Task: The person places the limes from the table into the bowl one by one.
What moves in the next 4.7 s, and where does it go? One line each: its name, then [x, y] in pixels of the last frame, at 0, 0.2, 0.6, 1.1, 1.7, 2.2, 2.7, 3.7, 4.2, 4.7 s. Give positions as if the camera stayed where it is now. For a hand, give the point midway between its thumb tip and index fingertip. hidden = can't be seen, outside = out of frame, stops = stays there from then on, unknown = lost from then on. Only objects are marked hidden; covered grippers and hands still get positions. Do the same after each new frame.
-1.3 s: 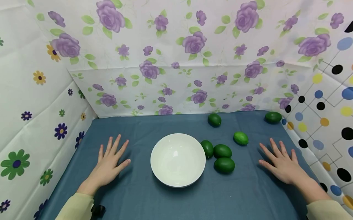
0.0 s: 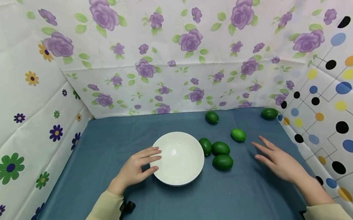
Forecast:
left hand: [158, 161] [158, 163] [155, 166] [155, 168] stops
right hand: [249, 149] [247, 149] [246, 151] [241, 154] [239, 155] [237, 156] [230, 160] [222, 162] stops

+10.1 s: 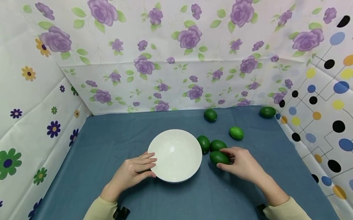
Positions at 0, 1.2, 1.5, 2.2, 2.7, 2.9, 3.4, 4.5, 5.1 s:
dark green lime: [220, 159] [202, 148] [194, 150] [182, 154] [174, 153] [172, 153] [166, 151] stops
right hand: [214, 156] [197, 146] [189, 148] [177, 152] [169, 151] [167, 151] [162, 151] stops

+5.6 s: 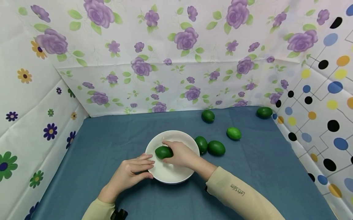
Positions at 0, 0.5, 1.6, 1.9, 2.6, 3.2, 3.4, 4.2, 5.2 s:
right hand: [161, 150] [164, 146] [201, 137] [208, 136] [212, 144] stops

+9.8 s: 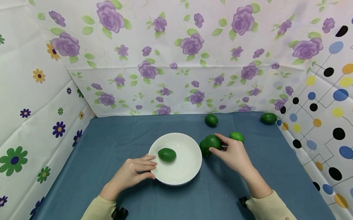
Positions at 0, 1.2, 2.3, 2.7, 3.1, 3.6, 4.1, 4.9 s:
dark green lime: [213, 143] [199, 142] [190, 146] [188, 147] [188, 148] [188, 150] [186, 150] [182, 150]
right hand: [209, 140] [195, 140] [186, 144] [184, 145] [184, 146] [183, 148] [181, 148] [178, 149]

